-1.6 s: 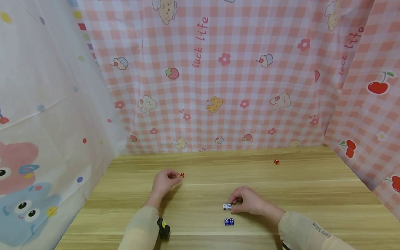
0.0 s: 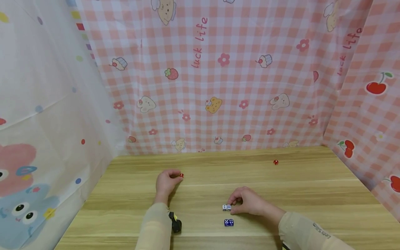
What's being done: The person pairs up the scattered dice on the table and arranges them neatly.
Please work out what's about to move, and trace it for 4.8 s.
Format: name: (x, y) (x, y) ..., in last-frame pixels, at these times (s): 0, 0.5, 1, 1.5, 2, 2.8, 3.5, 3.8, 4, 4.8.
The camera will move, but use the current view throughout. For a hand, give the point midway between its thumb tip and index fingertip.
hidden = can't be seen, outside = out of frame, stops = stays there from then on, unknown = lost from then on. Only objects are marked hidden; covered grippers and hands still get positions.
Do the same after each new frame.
red die: (182, 175) (182, 176) (185, 178) (191, 181) (198, 184) (207, 187) (215, 190) (218, 190) (219, 191) (222, 191)
left hand: (181, 173) (182, 174) (185, 177) (190, 180) (197, 182) (206, 185) (213, 188) (216, 189) (217, 189) (219, 190)

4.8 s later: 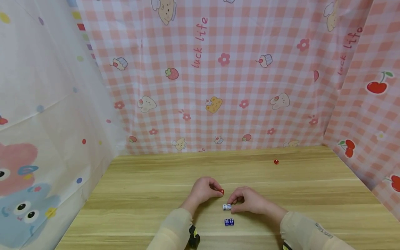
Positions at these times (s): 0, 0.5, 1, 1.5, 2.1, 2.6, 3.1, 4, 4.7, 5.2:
red die: (276, 162) (276, 162) (276, 162) (276, 162) (276, 162) (276, 162) (276, 162) (274, 166) (257, 176) (247, 183)
right hand: (227, 204) (233, 197) (245, 190) (267, 171) (274, 159) (273, 159) (272, 160) (269, 166) (254, 175) (244, 182)

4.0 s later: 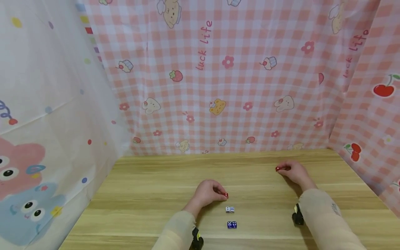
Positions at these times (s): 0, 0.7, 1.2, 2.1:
red die: (277, 169) (261, 178) (250, 185) (234, 195)
right hand: (273, 168) (257, 178) (248, 184) (232, 193)

